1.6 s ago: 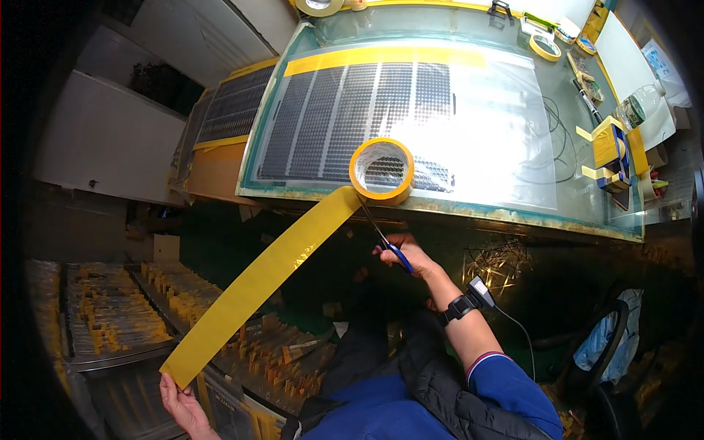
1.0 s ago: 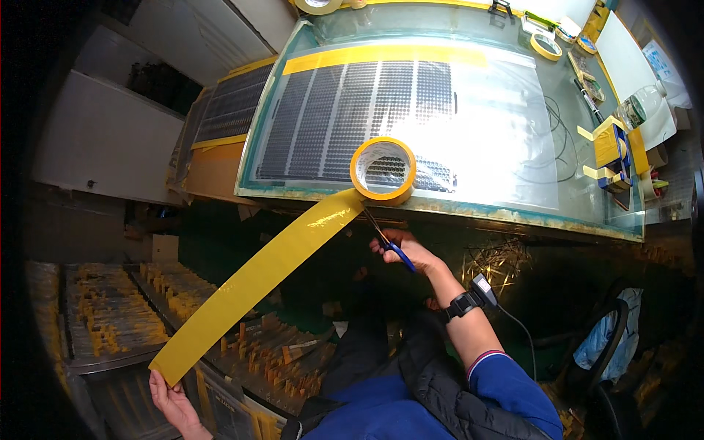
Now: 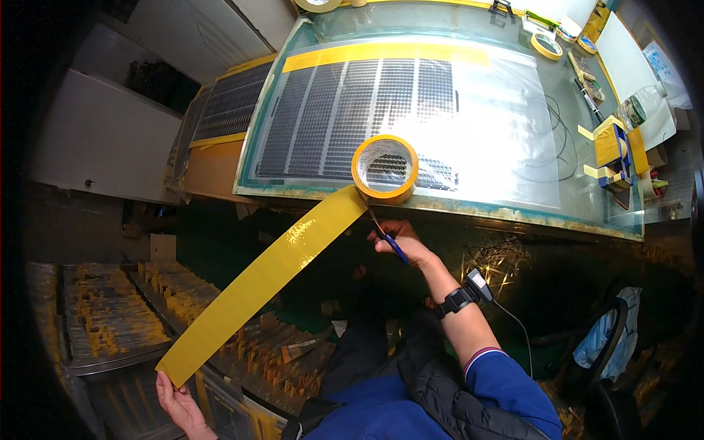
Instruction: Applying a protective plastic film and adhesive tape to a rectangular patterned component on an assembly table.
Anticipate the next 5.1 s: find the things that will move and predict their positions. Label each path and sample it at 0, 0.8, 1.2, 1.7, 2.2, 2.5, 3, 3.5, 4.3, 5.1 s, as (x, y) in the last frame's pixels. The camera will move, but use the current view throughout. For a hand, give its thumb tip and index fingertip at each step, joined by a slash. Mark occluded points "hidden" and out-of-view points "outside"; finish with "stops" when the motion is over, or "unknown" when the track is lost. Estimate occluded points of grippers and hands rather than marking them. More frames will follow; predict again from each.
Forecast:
yellow tape roll: (385, 169) (385, 169) (393, 168) (427, 27) outside stops
blue-handled scissors: (383, 232) (391, 248) (358, 211) (401, 36) (542, 103) (562, 131) stops
long yellow tape strip: (259, 279) (255, 280) (202, 312) (187, 232) (152, 248) (116, 234) (101, 255) (281, 182) (355, 213) (359, 198)
left hand: (158, 373)/(161, 368) (141, 350)/(145, 346) (110, 278)/(111, 277) (96, 255)/(98, 260) (90, 254)/(93, 255) (79, 228)/(90, 226) (74, 270)/(75, 230) (220, 244)/(225, 241) (243, 206)/(244, 204) (251, 188)/(253, 193)
right hand: (372, 248)/(370, 238) (382, 272)/(384, 244) (394, 207)/(393, 193) (416, 54)/(419, 42) (531, 110)/(554, 127) (470, 62)/(480, 45) (86, 243)/(76, 223) (490, 49)/(504, 42) (505, 225)/(510, 224) (518, 204)/(535, 199)

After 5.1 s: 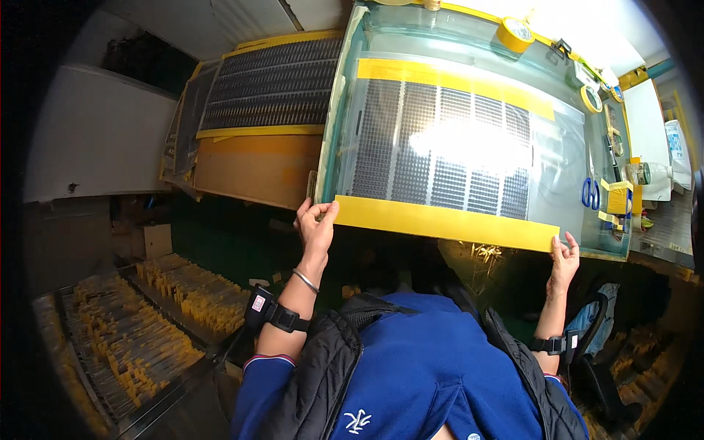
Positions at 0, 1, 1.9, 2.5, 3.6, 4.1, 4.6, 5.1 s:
long yellow tape strip: (449, 223) (448, 226) (450, 225) (440, 222) (467, 228) stops
patterned sheet in clear plastic film: (460, 148) (460, 148) (460, 148) (460, 148) (460, 148) (460, 148) (460, 148) (468, 161)
left hand: (335, 205)/(332, 207) (326, 201)/(329, 206) (327, 202)/(323, 209) (327, 201)/(321, 208) (360, 223)/(347, 190) (500, 215)/(506, 205) (514, 253)/(530, 218) (512, 255)/(526, 223)
right hand: (555, 237)/(564, 232) (545, 239)/(557, 237) (543, 241)/(560, 239) (553, 245)/(559, 230) (566, 251)/(571, 238) (539, 250)/(546, 250) (565, 231)/(576, 240) (587, 225)/(582, 228)

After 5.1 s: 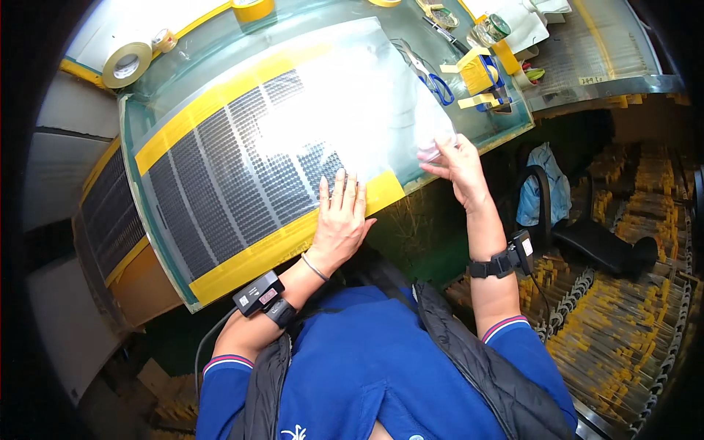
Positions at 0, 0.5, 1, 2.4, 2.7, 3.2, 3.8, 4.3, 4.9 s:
long yellow tape strip: (297, 236) (295, 235) (198, 356) (223, 121) (228, 125) (222, 127) (212, 130) (217, 135) (228, 130)
patterned sheet in clear plastic film: (267, 167) (266, 162) (188, 231) (259, 184) (262, 182) (248, 187) (230, 190) (246, 186) (252, 178)
left hand: (372, 221)/(362, 182) (253, 286)/(217, 252) (225, 282)/(203, 274) (155, 183)/(140, 152) (161, 181)/(150, 160) (138, 187)/(137, 184) (137, 188)/(136, 182) (124, 199)/(123, 193) (128, 195)/(129, 189)
right hand: (438, 135)/(438, 139) (440, 133)/(435, 127) (559, 31)/(520, 8) (281, 73)/(272, 50) (292, 90)/(280, 70) (308, 77)/(312, 65) (323, 74)/(322, 67) (301, 77)/(300, 72) (317, 74)/(304, 70)

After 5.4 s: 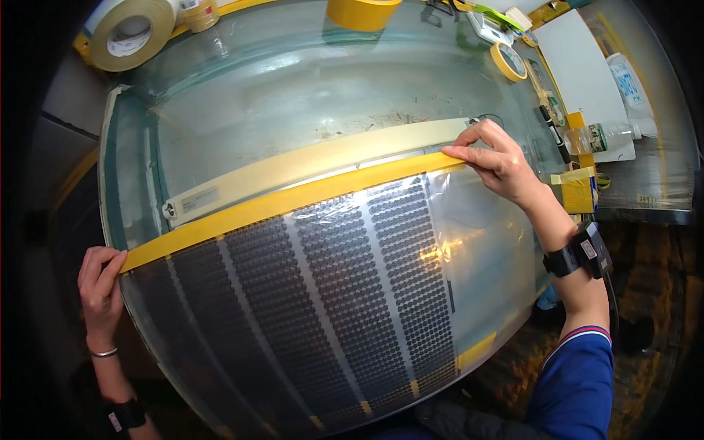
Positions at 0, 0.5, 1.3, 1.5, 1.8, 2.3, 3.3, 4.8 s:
yellow tape roll: (362, 11) (362, 11) (362, 11) (362, 11) (362, 11) (362, 11) (362, 11) (394, 54)
long yellow tape strip: (288, 200) (285, 203) (291, 189) (289, 186) (291, 184) (303, 181) (303, 181) (273, 197)
patterned sheet in clear plastic film: (336, 295) (319, 318) (322, 320) (326, 324) (343, 314) (351, 313) (351, 313) (328, 308)
left hand: (113, 271)/(118, 253) (127, 282)/(131, 253) (139, 257)/(118, 225) (143, 261)/(118, 231) (225, 224)/(145, 232) (222, 220)/(146, 221) (223, 223)/(152, 211) (341, 414)/(334, 404)
right hand: (472, 159)/(447, 149) (490, 172)/(465, 151) (468, 157)/(464, 142) (466, 157)/(463, 141) (465, 159)/(461, 145) (246, 279)/(234, 219) (483, 162)/(490, 136) (390, 74)/(397, 59)

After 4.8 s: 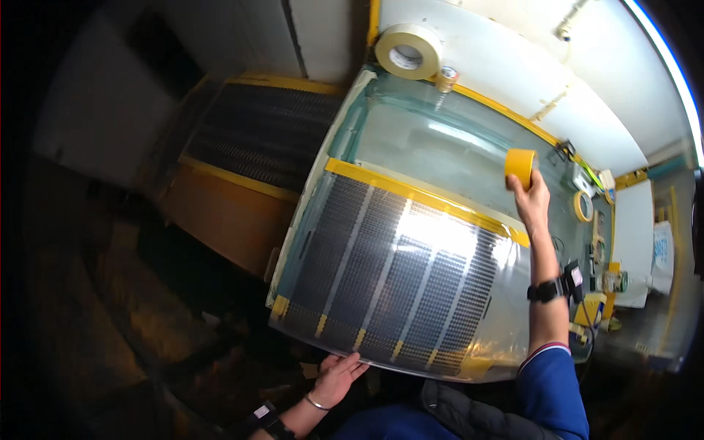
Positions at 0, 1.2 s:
yellow tape roll: (520, 169) outside
long yellow tape strip: (430, 199) (536, 381)
patterned sheet in clear plastic film: (409, 278) (470, 419)
left hand: (352, 357)/(355, 347) outside
right hand: (514, 178)/(520, 173) outside

